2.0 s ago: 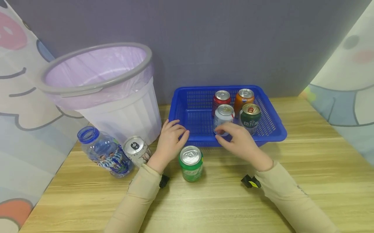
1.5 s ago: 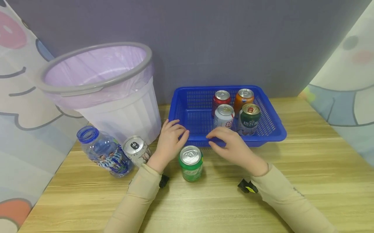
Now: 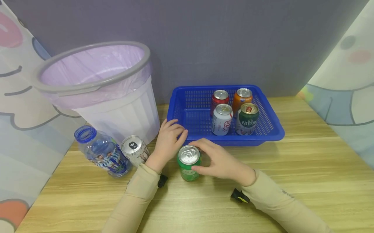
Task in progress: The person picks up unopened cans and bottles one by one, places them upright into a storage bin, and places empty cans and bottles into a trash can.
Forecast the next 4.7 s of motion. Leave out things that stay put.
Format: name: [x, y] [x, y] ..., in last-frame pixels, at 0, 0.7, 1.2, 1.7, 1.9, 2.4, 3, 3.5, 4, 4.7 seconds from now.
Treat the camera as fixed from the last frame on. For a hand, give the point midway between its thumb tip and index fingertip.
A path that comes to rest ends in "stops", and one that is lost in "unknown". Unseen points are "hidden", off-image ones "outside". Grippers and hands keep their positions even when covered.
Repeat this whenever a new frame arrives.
green Sprite can: [189, 164] [189, 164] [188, 164] [188, 163] [188, 163] [189, 163] [192, 164] [202, 153] [209, 147] [212, 139]
right hand: [189, 160] [183, 162] [179, 162] [180, 163] [180, 162] [181, 161] [184, 161] [196, 145] [203, 139] [208, 128]

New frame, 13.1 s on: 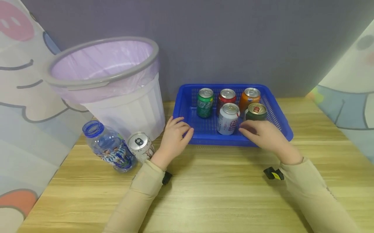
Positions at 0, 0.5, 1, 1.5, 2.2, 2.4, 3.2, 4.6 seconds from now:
left hand: [192, 131] [191, 131] [192, 132] [193, 134] [161, 136] [152, 130] [147, 135] [144, 147]

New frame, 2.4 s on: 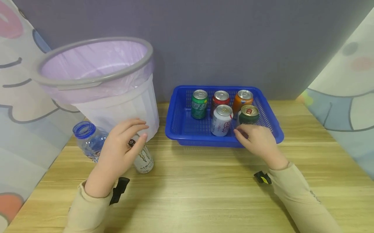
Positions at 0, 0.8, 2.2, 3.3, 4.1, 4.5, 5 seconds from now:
white Monster Energy can: [141, 155] [141, 155] [143, 152] [148, 142] [153, 141] [156, 136] [165, 126]
left hand: [145, 131] [141, 136] [137, 149] [142, 134] [147, 134] [148, 130] [154, 117]

